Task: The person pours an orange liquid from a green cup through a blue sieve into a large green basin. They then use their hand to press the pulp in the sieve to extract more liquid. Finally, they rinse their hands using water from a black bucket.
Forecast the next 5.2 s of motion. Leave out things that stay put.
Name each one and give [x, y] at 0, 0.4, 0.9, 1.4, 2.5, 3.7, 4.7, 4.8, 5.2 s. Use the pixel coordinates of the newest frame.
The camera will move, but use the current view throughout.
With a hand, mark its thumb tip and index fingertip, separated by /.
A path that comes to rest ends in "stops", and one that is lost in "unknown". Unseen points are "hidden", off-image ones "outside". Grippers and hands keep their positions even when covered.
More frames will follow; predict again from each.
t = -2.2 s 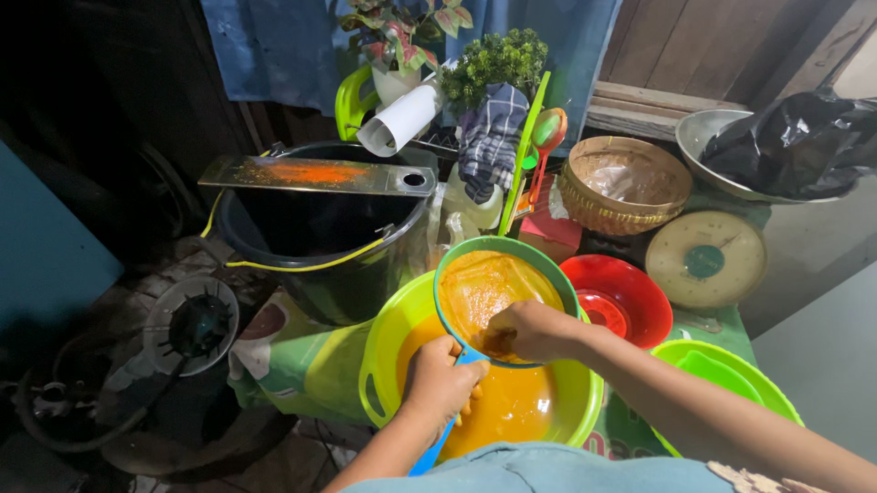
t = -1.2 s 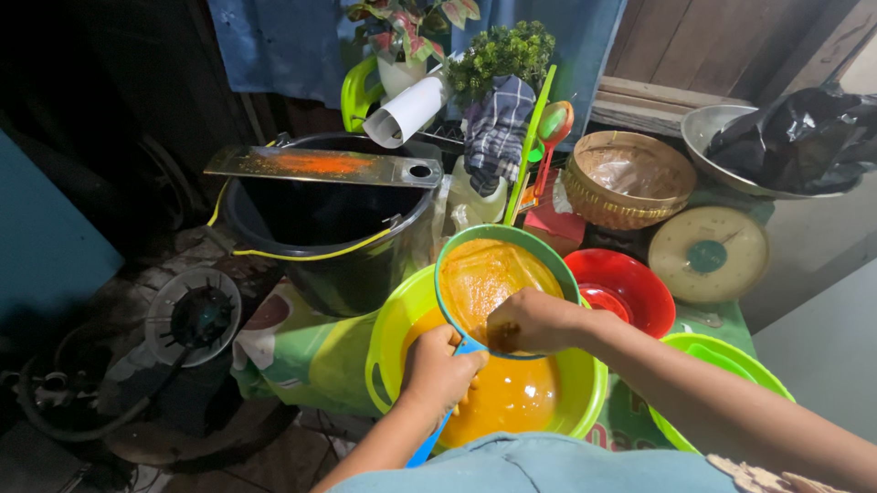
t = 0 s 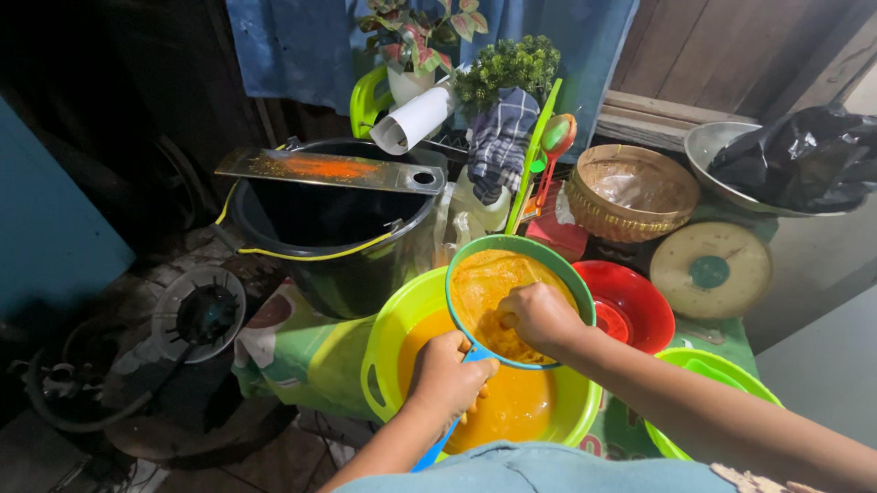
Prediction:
green-rimmed sieve with blue handle: [519, 301] [516, 303] [514, 305] [509, 308] [517, 301] [512, 296] [499, 292] [502, 293] [495, 291]
left hand: [492, 366]/[484, 366] [491, 366]/[482, 367] [488, 367]/[477, 368] [485, 371]/[475, 373] [492, 367]/[488, 357] [483, 360]/[472, 356] [472, 355]/[458, 350] [473, 357]/[459, 355] [470, 355]/[458, 347]
right hand: [514, 323]/[505, 317] [513, 324]/[505, 318] [505, 325]/[499, 318] [498, 316]/[495, 311] [460, 268]/[462, 258] [484, 315]/[474, 298] [495, 337]/[493, 326] [493, 338]/[484, 328] [516, 350]/[515, 334]

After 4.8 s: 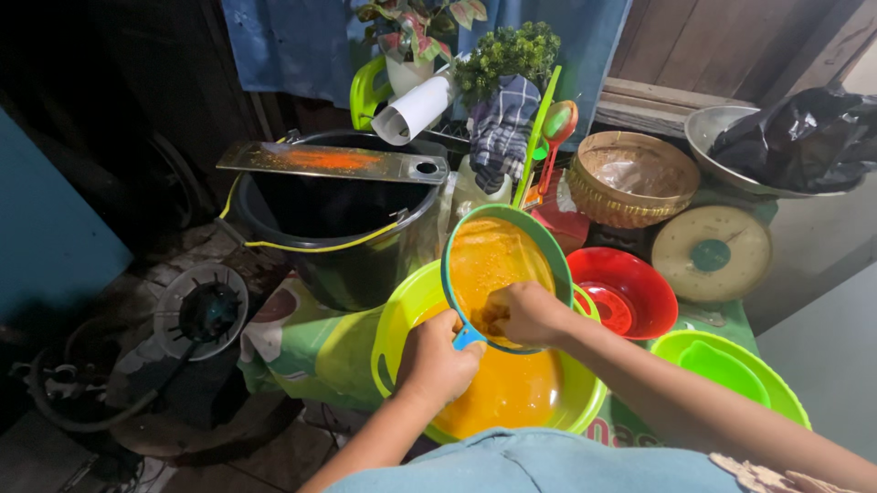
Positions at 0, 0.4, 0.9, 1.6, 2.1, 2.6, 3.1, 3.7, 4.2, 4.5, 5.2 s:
green-rimmed sieve with blue handle: [506, 279] [499, 278] [496, 280] [491, 287] [496, 297] [492, 297] [476, 286] [479, 289] [480, 293] [485, 289] [486, 300]
left hand: [479, 344]/[465, 342] [475, 342]/[464, 335] [476, 345]/[463, 339] [473, 351]/[457, 348] [472, 366]/[463, 365] [475, 362]/[461, 359] [446, 340]/[437, 333] [445, 340]/[438, 332] [448, 347]/[440, 340] [449, 345]/[444, 339] [451, 353]/[451, 340]
right hand: [496, 326]/[487, 316] [520, 336]/[518, 321] [524, 300]/[508, 290] [503, 327]/[491, 314] [475, 348]/[461, 340] [495, 318]/[480, 306] [467, 326]/[470, 316] [470, 328]/[469, 317] [492, 301]/[490, 296] [475, 311]/[472, 305] [449, 272]/[449, 263]

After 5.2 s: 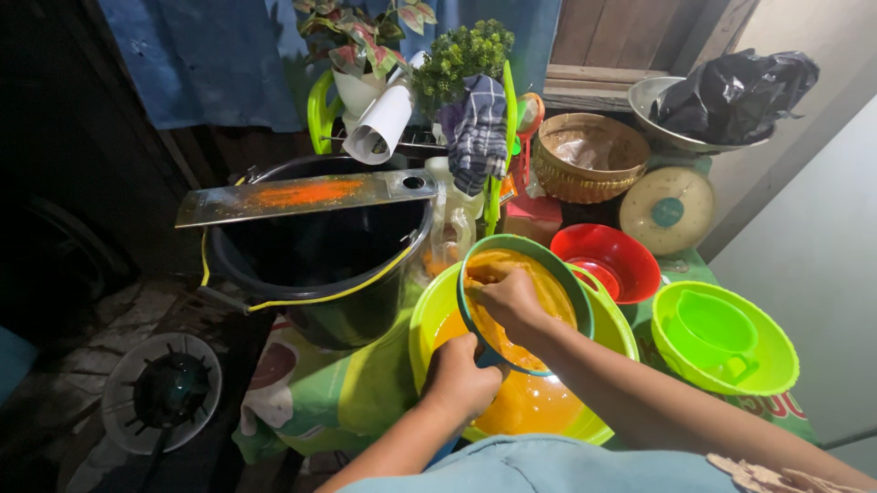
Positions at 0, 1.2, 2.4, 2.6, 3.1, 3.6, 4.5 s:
green-rimmed sieve with blue handle: [523, 304] [504, 320] [496, 298] [503, 295] [515, 298] [531, 308] [537, 310]
left hand: [505, 366]/[498, 352] [480, 380]/[473, 382] [486, 356]/[482, 360] [492, 355]/[485, 357] [500, 359]/[492, 363] [509, 372]/[499, 373] [509, 370]/[502, 371]
right hand: [467, 284]/[462, 274] [493, 187]/[487, 184] [473, 211]/[462, 206] [501, 266]/[486, 262] [509, 329]/[499, 323] [521, 357]/[518, 357] [545, 362]/[537, 359]

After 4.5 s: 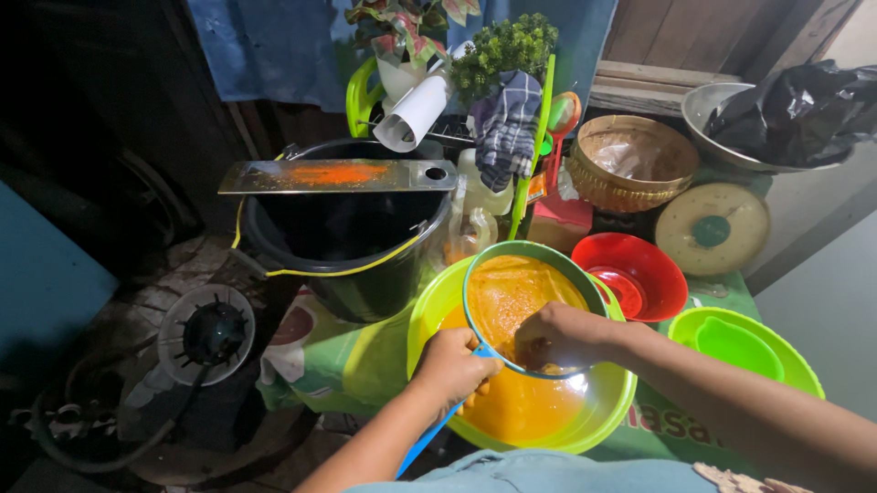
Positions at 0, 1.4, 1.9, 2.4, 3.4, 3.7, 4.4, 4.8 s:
green-rimmed sieve with blue handle: [533, 311] [492, 303] [487, 283] [510, 285] [613, 284] [629, 290] [610, 285] [606, 279]
green plastic measuring cup: [737, 352] [737, 352] [737, 352] [737, 352] [723, 362] [717, 359] [721, 361] [759, 324]
left hand: [495, 365]/[490, 366] [461, 355]/[450, 359] [458, 342]/[455, 341] [478, 345]/[481, 345] [589, 346]/[584, 348] [607, 352]/[603, 353] [589, 348]/[583, 349] [587, 342]/[581, 344]
right hand: [536, 364]/[529, 360] [488, 194]/[482, 196] [525, 220]/[530, 226] [548, 317]/[546, 308] [753, 371]/[771, 372] [736, 376]/[756, 379] [743, 386]/[748, 392] [791, 345]/[788, 350]

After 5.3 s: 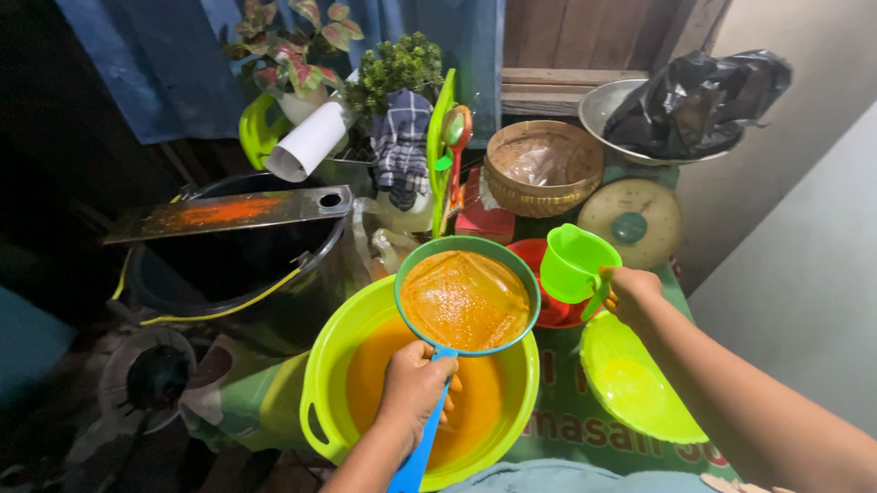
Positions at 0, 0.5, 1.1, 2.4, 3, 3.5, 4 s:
green-rimmed sieve with blue handle: [466, 297] [457, 295] [429, 274] [436, 297] [429, 299] [442, 289] [475, 289]
green plastic measuring cup: [575, 266] [551, 273] [540, 262] [497, 376] stops
red plastic bowl: [545, 286] [545, 286] [545, 286] [545, 286] [550, 279] [568, 275] [635, 288]
left hand: [453, 363]/[451, 365] [446, 363]/[443, 363] [426, 345]/[424, 347] [429, 366]/[429, 368] [424, 368]/[424, 369] [434, 360]/[435, 360] [463, 361]/[461, 362]
right hand: [604, 270]/[605, 274] [556, 279]/[551, 283] [581, 273]/[578, 271] [560, 328]/[558, 337] [559, 309]/[550, 316] [599, 287]/[593, 284] [690, 322]/[683, 321]

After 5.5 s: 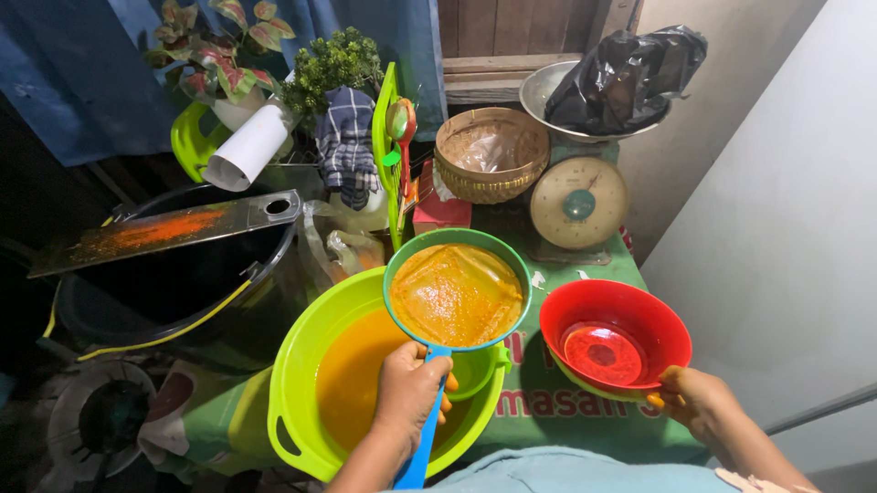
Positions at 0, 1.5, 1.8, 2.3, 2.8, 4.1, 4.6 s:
green-rimmed sieve with blue handle: [456, 290] [438, 283] [446, 281] [521, 236] [603, 291] [607, 330] [607, 342]
left hand: [447, 361]/[446, 361] [437, 353]/[442, 357] [441, 354]/[447, 358] [444, 335]/[449, 329] [446, 348]/[449, 359] [439, 359]/[442, 366] [433, 354]/[437, 360]
right hand: [665, 376]/[656, 377] [501, 309]/[497, 324] [494, 306]/[493, 320] [569, 254]/[563, 264] [661, 297]/[656, 307] [662, 344]/[666, 353] [625, 321]/[643, 303]

